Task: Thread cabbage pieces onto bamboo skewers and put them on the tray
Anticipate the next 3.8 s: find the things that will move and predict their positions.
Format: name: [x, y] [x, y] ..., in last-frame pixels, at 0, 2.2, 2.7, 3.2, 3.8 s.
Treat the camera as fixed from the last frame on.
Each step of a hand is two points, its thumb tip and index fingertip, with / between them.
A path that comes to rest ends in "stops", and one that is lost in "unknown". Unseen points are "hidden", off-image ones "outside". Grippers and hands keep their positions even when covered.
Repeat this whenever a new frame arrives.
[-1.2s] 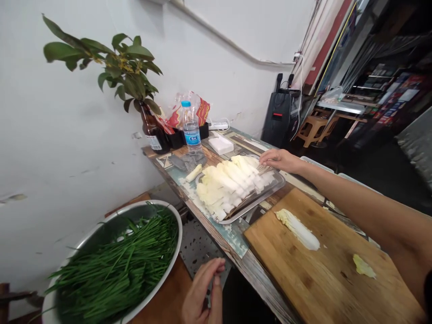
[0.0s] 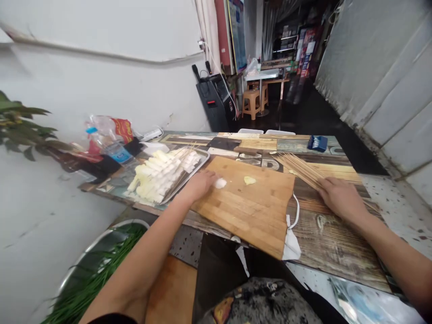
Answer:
long white cabbage piece: [216, 182] [121, 185] hidden hidden hidden
small yellow cabbage piece: [250, 180] [132, 183] hidden hidden hidden
bare bamboo skewer: hidden hidden hidden [300, 178] [317, 207]
left hand: [213, 182]/[222, 179] [131, 188]/[127, 182] [140, 172]/[138, 169] unknown

